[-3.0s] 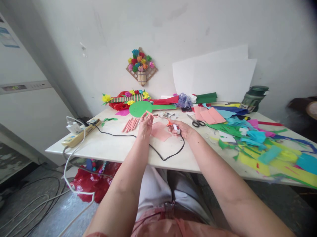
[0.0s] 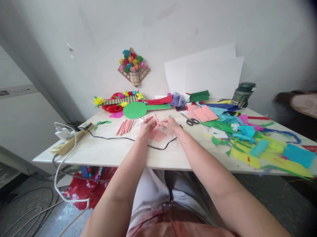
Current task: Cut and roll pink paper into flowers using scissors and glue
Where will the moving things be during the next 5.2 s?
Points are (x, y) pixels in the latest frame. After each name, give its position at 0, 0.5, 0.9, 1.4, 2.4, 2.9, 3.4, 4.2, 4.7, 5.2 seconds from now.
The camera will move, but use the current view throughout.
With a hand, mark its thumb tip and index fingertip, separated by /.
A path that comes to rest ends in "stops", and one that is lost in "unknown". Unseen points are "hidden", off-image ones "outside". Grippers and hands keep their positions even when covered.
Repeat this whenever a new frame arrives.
white hot glue gun: (166, 122) (166, 122) (166, 122) (166, 122) (166, 122) (167, 121) (174, 119) (175, 120) (174, 124) (174, 124)
right hand: (159, 123)/(159, 126) (158, 123)/(159, 127) (161, 122)/(159, 126) (162, 123)/(160, 127) (172, 120)/(172, 118) (172, 126)/(172, 121) (169, 114)/(172, 117) (170, 113)/(170, 116) (169, 119)/(168, 124) (169, 120)/(169, 124)

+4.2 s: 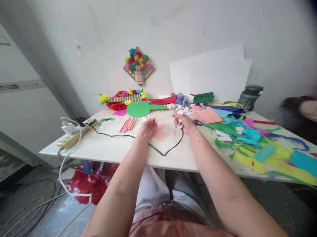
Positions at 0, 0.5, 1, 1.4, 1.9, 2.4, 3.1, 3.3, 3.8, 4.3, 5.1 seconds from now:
right hand: (174, 113)/(173, 116) (172, 119)/(172, 124) (172, 120)/(172, 124) (172, 120)/(171, 124) (171, 120)/(171, 125) (173, 117)/(173, 121) (171, 119)/(171, 124) stops

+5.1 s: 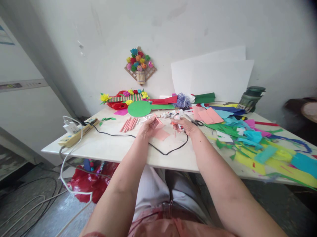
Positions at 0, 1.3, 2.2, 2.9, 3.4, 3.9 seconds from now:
white hot glue gun: (178, 125) (178, 125) (179, 127) (179, 117) (176, 119) (180, 122)
right hand: (172, 120)/(172, 125) (171, 122)/(172, 126) (173, 125)/(173, 128) (175, 120)/(177, 122) (178, 124)/(176, 121) (174, 117)/(175, 120)

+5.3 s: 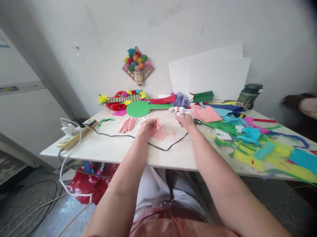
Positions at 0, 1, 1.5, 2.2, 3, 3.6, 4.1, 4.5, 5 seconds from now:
white hot glue gun: (180, 115) (178, 123) (178, 123) (177, 123) (178, 121) (178, 124) stops
right hand: (175, 117)/(177, 119) (171, 121)/(172, 124) stops

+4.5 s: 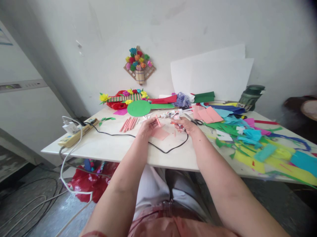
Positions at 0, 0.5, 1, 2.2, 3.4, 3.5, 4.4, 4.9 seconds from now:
right hand: (171, 121)/(173, 124) (171, 121)/(173, 124) (171, 122)/(173, 124) (171, 122)/(172, 125) (170, 123)/(171, 126) (170, 123)/(172, 126) (179, 124)/(178, 121) (164, 123)/(164, 122)

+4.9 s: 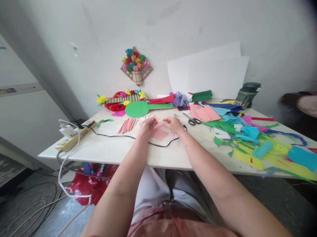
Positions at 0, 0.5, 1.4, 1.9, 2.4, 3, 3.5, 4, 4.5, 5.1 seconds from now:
right hand: (162, 123)/(162, 122) (160, 124)/(161, 121) (163, 123)/(162, 120) (163, 123)/(162, 119) (161, 123)/(161, 120) (158, 123)/(158, 121) (160, 122)/(157, 113) (168, 114)/(168, 117) (162, 116)/(163, 125) (161, 118)/(164, 125)

